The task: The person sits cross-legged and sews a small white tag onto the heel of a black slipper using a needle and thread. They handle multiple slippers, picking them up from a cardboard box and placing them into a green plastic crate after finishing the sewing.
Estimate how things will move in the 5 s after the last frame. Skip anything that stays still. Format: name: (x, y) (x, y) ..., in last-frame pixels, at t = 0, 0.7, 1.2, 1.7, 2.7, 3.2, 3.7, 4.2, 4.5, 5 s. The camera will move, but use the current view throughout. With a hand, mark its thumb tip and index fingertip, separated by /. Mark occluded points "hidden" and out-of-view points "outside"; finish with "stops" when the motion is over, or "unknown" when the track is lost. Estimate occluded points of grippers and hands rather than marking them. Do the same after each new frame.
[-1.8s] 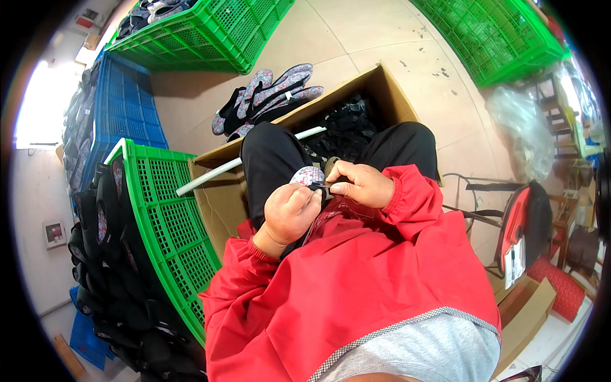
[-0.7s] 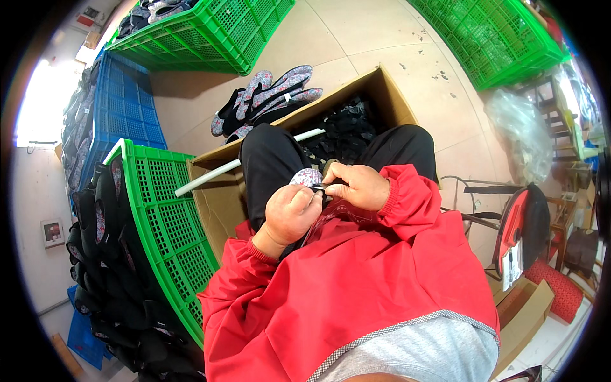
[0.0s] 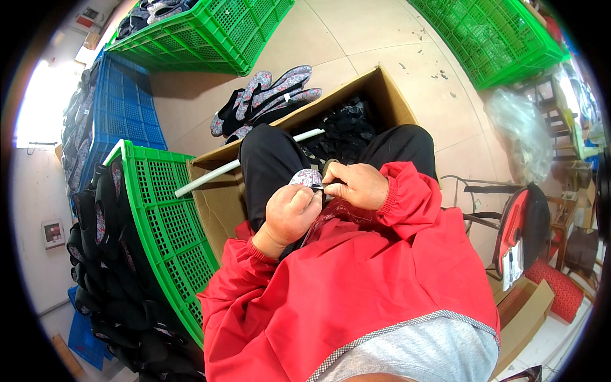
black slipper with floral lining: (308, 185) (308, 184) (308, 184) (308, 184) (311, 191) (308, 197) (314, 193) (311, 217) (306, 220) (304, 208)
small dark thread snips: (327, 186) (326, 184) (325, 183) (325, 183) (322, 171) (321, 151) (331, 139) (329, 168) (322, 166) (324, 181)
left hand: (317, 200)/(319, 199) (316, 201)/(320, 199) (318, 200)/(320, 199) (318, 200)/(319, 201) (302, 199)/(303, 180) (291, 171)/(289, 156) (297, 167)/(303, 140) (304, 197)/(303, 196) (292, 192)/(306, 192) (292, 198)/(303, 181)
right hand: (326, 190)/(329, 180) (326, 188)/(331, 180) (326, 186)/(331, 179) (326, 185)/(331, 179) (313, 202)/(319, 170) (316, 170)/(313, 142) (334, 151)/(317, 138) (331, 191)/(318, 188) (313, 187)/(309, 181) (302, 181)/(297, 171)

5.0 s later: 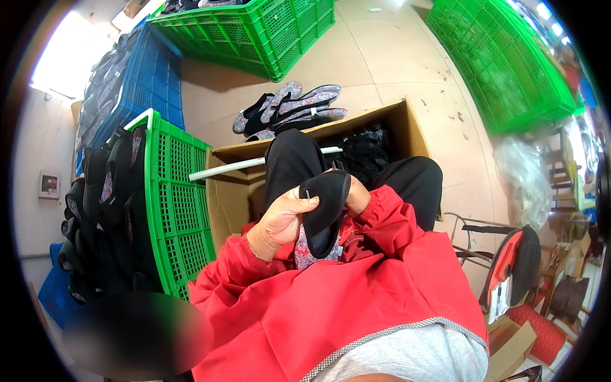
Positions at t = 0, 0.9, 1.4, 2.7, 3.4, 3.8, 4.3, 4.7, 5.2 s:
black slipper with floral lining: (322, 212) (306, 209) (315, 211) (308, 206) (308, 204) (314, 213) (311, 202) stops
small dark thread snips: (344, 191) (342, 215) (343, 203) (309, 170) (307, 167) (355, 181) (341, 202) stops
left hand: (315, 200)/(327, 187) (305, 184)/(292, 167) (309, 197)/(300, 182) (293, 157)/(290, 156) (297, 151)/(294, 150) (336, 138)/(340, 131) (297, 138)/(303, 124) (273, 187)/(269, 178) (296, 216)/(290, 199)
right hand: (324, 188)/(320, 178) (330, 231)/(328, 218) (328, 213)/(328, 211) (313, 176)/(319, 168) (308, 171)/(315, 164) (335, 191)/(336, 178) (326, 216)/(325, 200) (328, 214)/(333, 203) (326, 216)/(332, 209)

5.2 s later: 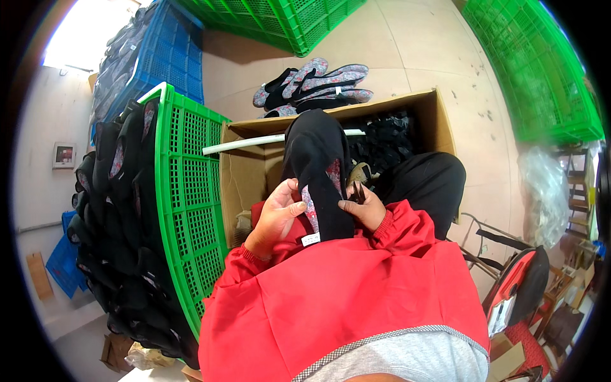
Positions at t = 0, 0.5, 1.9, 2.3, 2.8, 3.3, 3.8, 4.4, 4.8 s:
black slipper with floral lining: (323, 189) (339, 175) (374, 148) (350, 150) (337, 154) (333, 156) stops
small dark thread snips: (358, 194) (375, 184) (423, 162) (408, 157) (398, 161) (410, 161) (389, 179) (384, 175) (404, 169)
left hand: (306, 204)/(302, 185) (327, 166)/(315, 165) (372, 134)/(378, 135) (364, 148)/(368, 150) (343, 151)/(345, 153) (336, 146)/(324, 163) (336, 146)/(336, 155) (335, 149)/(337, 152) (338, 148)/(334, 162)
right hand: (339, 204)/(346, 198) (357, 192)/(362, 188) (410, 163)/(414, 148) (393, 155)/(395, 158) (381, 162)/(384, 166) (401, 159)/(396, 166) (390, 182)/(386, 173) (378, 180)/(379, 171) (394, 164)/(390, 160)

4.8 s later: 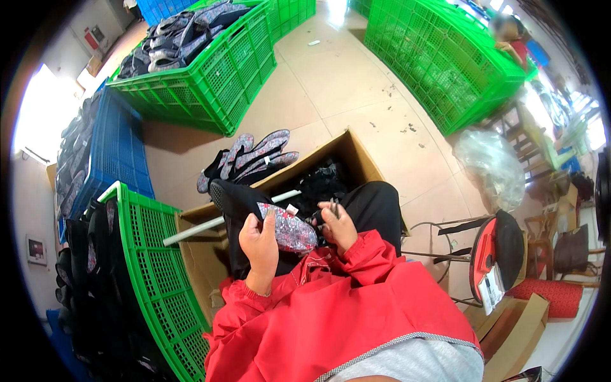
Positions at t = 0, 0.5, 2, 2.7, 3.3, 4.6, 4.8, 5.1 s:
black slipper with floral lining: (266, 218) (290, 205) (277, 227) (270, 211) (265, 210) (263, 207) (260, 208) (253, 202)
small dark thread snips: (335, 209) (337, 214) (280, 205) (283, 177) (282, 178) hidden hidden (281, 212)
left hand: (270, 211)/(270, 223) (281, 196)/(286, 194) (260, 223)/(257, 219) (269, 228)/(256, 218) (254, 224)/(248, 221) (270, 226)/(262, 211) (264, 223)/(257, 210) (251, 209)/(244, 197)
right hand: (324, 208)/(321, 207) (321, 221)/(323, 204) (272, 225)/(273, 216) (266, 190)/(264, 190) (263, 193)/(267, 191) (286, 203)/(286, 189) (287, 214)/(280, 200) (282, 220)/(274, 204)

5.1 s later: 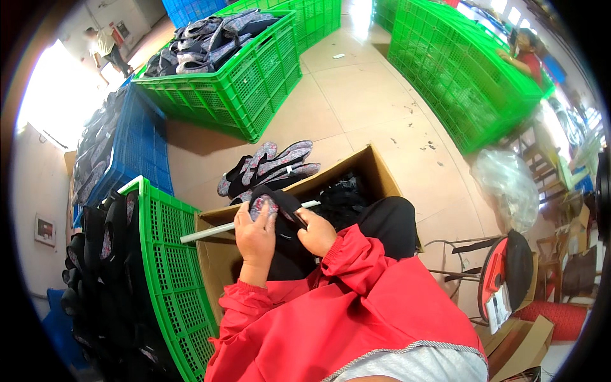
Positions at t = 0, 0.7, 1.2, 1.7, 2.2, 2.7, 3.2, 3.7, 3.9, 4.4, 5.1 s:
black slipper with floral lining: (274, 210) (270, 212) (268, 212) (270, 218) (267, 233) (267, 242) (268, 253) (276, 254) (280, 255) (298, 254) (54, 274)
small dark thread snips: (300, 222) (282, 223) (281, 225) (303, 229) (313, 232) (310, 233) (307, 247) (316, 246) (323, 248) (336, 238) (350, 228)
left hand: (272, 216)/(265, 204) (247, 201)/(244, 200) (245, 208)/(244, 204) (251, 225)/(250, 225) (314, 267)/(306, 253) (317, 267)/(314, 262) (316, 277)/(319, 267) (226, 234)/(224, 225) (235, 237)/(237, 225) (264, 250)/(260, 244) (92, 285)/(92, 284)
right hand: (301, 229)/(293, 213) (285, 232)/(283, 220) (287, 234)/(284, 224) (293, 235)/(296, 225) (302, 243)/(300, 234) (303, 238)/(297, 241) (300, 251)/(295, 255) (314, 249)/(302, 254) (322, 251)/(306, 257) (340, 236)/(329, 246) (342, 232)/(341, 235)

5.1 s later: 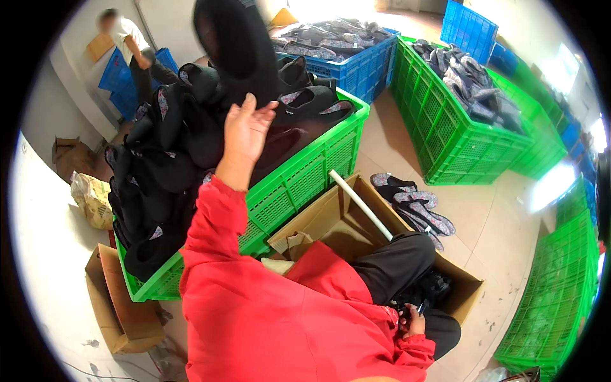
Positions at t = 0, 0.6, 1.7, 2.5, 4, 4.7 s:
black slipper with floral lining: (237, 48) (233, 92) hidden hidden hidden hidden
inside-out floral slipper: (402, 212) (402, 212) (402, 212) (393, 206) (371, 191) (424, 186)
left hand: (255, 101)/(254, 100) (235, 115)/(225, 119) (161, 125)/(158, 132) (385, 202)/(386, 196) (365, 183)/(360, 184) (429, 191)/(437, 189)

